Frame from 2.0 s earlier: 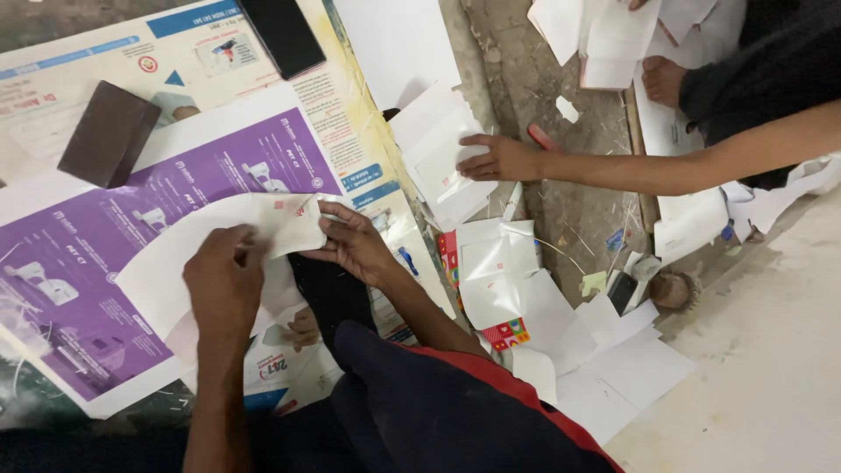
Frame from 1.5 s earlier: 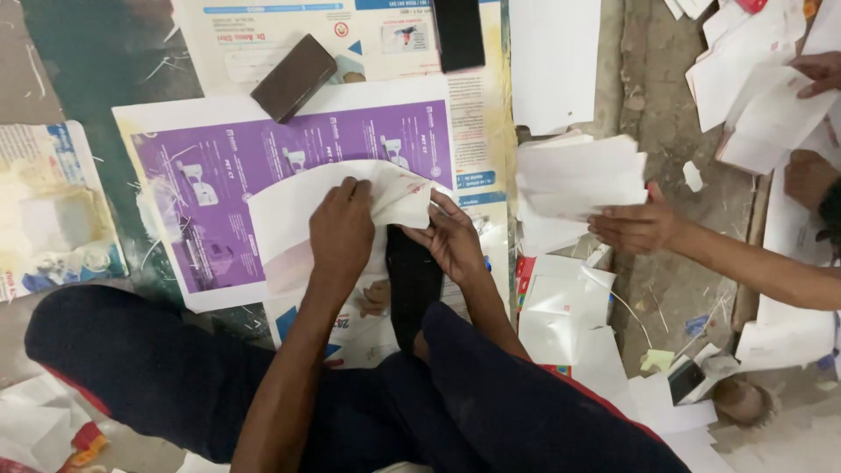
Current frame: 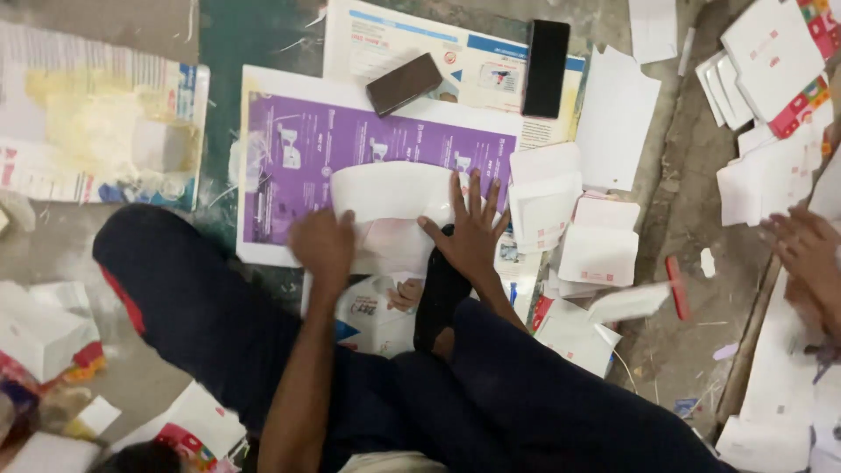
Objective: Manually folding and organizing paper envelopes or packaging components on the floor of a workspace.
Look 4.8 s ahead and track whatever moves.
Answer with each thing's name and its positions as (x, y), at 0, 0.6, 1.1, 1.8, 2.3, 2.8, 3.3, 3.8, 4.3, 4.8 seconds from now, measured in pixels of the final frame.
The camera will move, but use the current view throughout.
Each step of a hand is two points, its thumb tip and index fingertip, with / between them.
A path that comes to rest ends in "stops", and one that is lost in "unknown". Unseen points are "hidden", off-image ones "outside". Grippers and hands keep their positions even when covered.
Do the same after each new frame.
thick stack of white paper envelopes: (392, 210) (381, 208) (373, 222) (449, 206) (440, 229) (436, 246) (432, 239) (416, 244) (422, 281) (440, 261)
left hand: (352, 217)/(336, 229) (346, 218)/(336, 204) (348, 222)/(344, 186) (380, 221)/(412, 182) (381, 217)/(414, 179) (395, 198)/(429, 190) (399, 194)/(424, 205) (371, 211)/(402, 219) (394, 236)/(389, 260) (397, 271)/(392, 263)
right hand: (422, 224)/(457, 179) (429, 212)/(424, 174) (416, 250)/(403, 219) (618, 289)/(585, 278) (486, 218)/(482, 201) (472, 221)/(475, 214) (462, 228)/(468, 228) (427, 258)/(427, 238) (435, 265)/(432, 246) (440, 275)/(454, 264)

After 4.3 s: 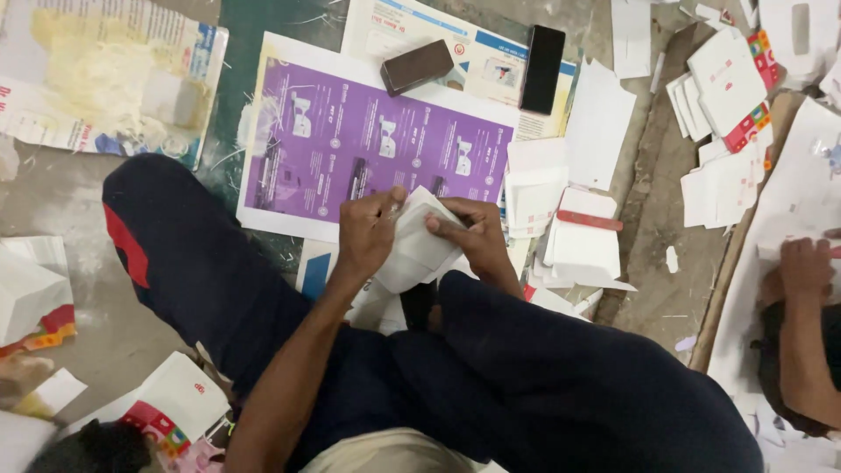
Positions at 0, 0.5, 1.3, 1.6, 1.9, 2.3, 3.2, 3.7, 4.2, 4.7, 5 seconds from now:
thick stack of white paper envelopes: (418, 240) (430, 234) (419, 224) (388, 182) (379, 184) (421, 200) (429, 217) (431, 213) (435, 197) stops
left hand: (396, 194)/(386, 222) (390, 239)/(386, 232) (385, 231)/(376, 221) (352, 194)/(333, 150) (361, 193)/(351, 163) (382, 220)/(368, 151) (424, 238)/(399, 179) (412, 237)/(409, 198) (409, 241)/(434, 214) (413, 222)/(420, 206) (415, 222)/(418, 201)
right hand: (432, 224)/(428, 208) (429, 248)/(441, 242) (436, 237)/(442, 211) (433, 220)/(422, 177) (423, 205)/(404, 173) (456, 224)/(453, 193) (458, 200)/(459, 203) (453, 198)/(456, 206) (464, 178)/(461, 196) (447, 194)/(459, 193) (441, 198)/(454, 197)

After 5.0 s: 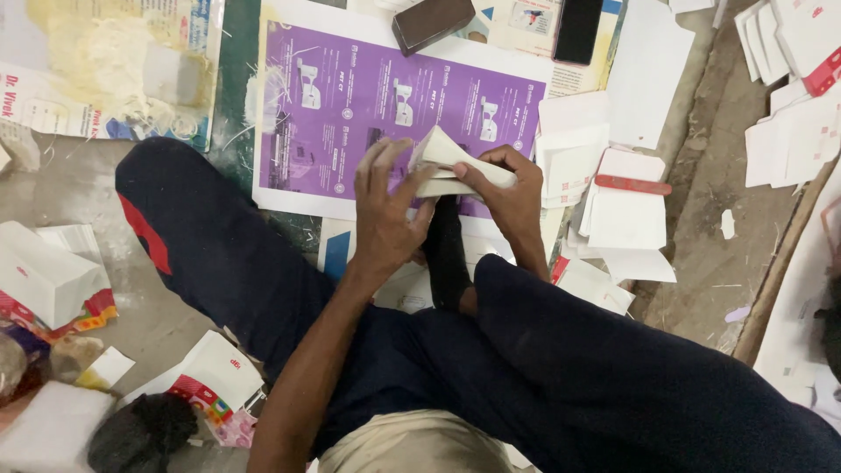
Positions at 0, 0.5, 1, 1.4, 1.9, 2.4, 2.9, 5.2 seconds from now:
thick stack of white paper envelopes: (453, 164) (448, 169) (447, 168) (441, 177) (441, 174) (444, 170) (461, 188) (351, 194)
left hand: (432, 196)/(434, 173) (427, 196)/(444, 162) (426, 205)/(427, 170) (420, 203)/(407, 154) (423, 198)/(440, 154) (426, 208)/(422, 163) (458, 206)/(426, 131) (317, 194)/(319, 193)
right hand: (460, 168)/(474, 167) (464, 170)/(469, 170) (467, 165)/(470, 167) (463, 168)/(466, 172) (466, 169)/(469, 170) (472, 167)/(472, 170) (504, 172)/(504, 165) (396, 243)/(392, 219)

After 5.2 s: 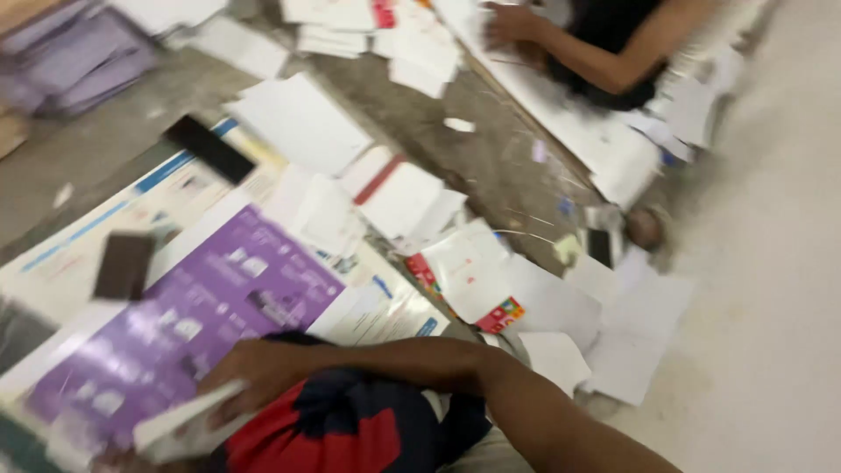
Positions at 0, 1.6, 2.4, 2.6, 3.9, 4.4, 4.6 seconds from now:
stack of white envelopes with red marks: (315, 213) (315, 207) (304, 201) (307, 208) (294, 278) (279, 303) (280, 298)
left hand: (191, 439)/(195, 435) (83, 450)/(59, 456) unknown
right hand: (216, 432)/(203, 416) (332, 248)/(335, 213) (309, 240)/(303, 219) (308, 254)/(304, 215) (295, 281)/(293, 229) (293, 293)/(275, 278) (298, 288)/(281, 279)

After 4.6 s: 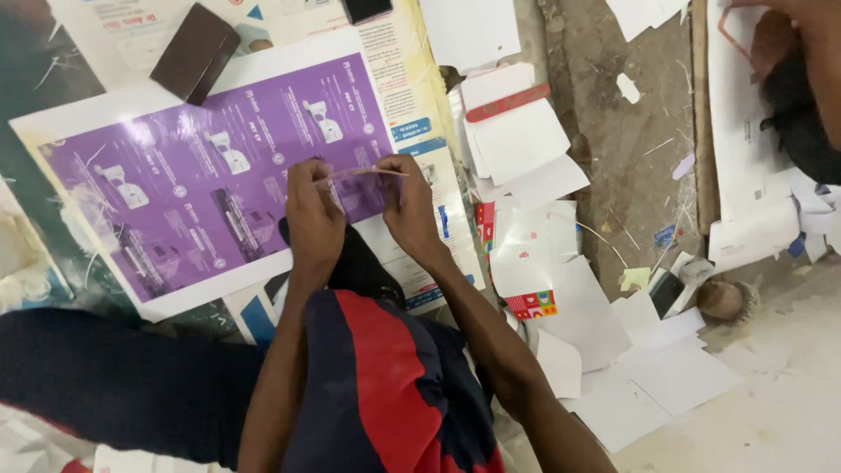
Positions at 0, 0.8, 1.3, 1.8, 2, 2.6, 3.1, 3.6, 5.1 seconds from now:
stack of white envelopes with red marks: (357, 176) (357, 174) (247, 184) (276, 188) (292, 174) (296, 175) (285, 175) (454, 171) (572, 83)
left hand: (324, 190)/(323, 171) (313, 189)/(296, 164) (253, 221)/(250, 214) (286, 233)/(286, 242) (303, 250)/(302, 236) (287, 246)/(292, 233) (292, 231)/(282, 222) (398, 175)/(410, 148) (556, 94)/(548, 75)
right hand: (390, 183)/(381, 167) (397, 172)/(402, 164) (268, 176)/(269, 146) (285, 181)/(271, 149) (270, 196)/(275, 160) (289, 183)/(286, 160) (278, 186)/(282, 129) (483, 172)/(541, 139) (533, 168)/(575, 135)

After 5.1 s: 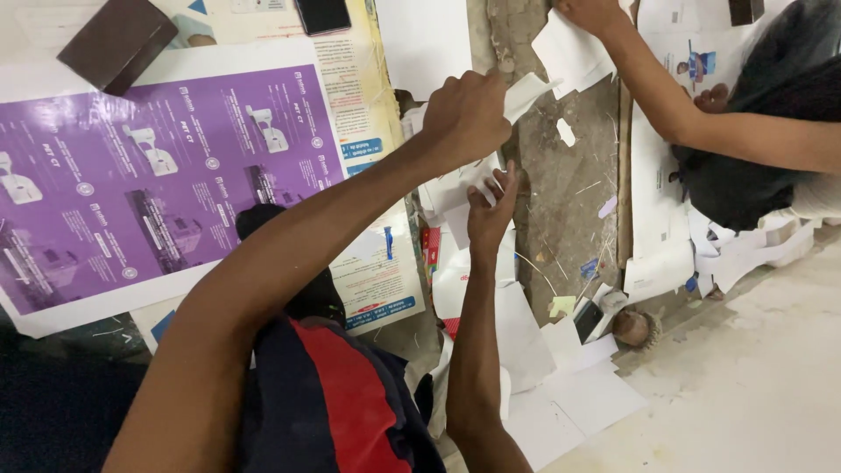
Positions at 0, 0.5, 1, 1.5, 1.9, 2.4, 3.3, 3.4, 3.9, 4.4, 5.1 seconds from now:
stack of white envelopes with red marks: (506, 112) (481, 68) (348, 77) (233, 200) (187, 214) (214, 190) (193, 208) (195, 193) (187, 187) (171, 186) (184, 172)
flat red folding stick: hidden (428, 177) (416, 166) (458, 160) stops
left hand: (490, 120)/(484, 100) (466, 86)/(451, 67) (310, 98)/(313, 79) (190, 230)/(176, 195) (169, 228)/(130, 186) (177, 225)/(139, 181) (182, 214)/(153, 183) (182, 206)/(156, 175) (152, 213)/(124, 178) (186, 217)/(163, 187) (210, 210)/(198, 211)
right hand: (468, 189)/(509, 161) (472, 177)/(481, 161) (417, 182)/(427, 175) (284, 207)/(340, 101) (210, 226)/(202, 188) (247, 214)/(248, 185) (204, 239)/(186, 196) (201, 234)/(184, 177) (188, 194)/(198, 168) (195, 188)/(112, 132) (190, 223)/(142, 120)

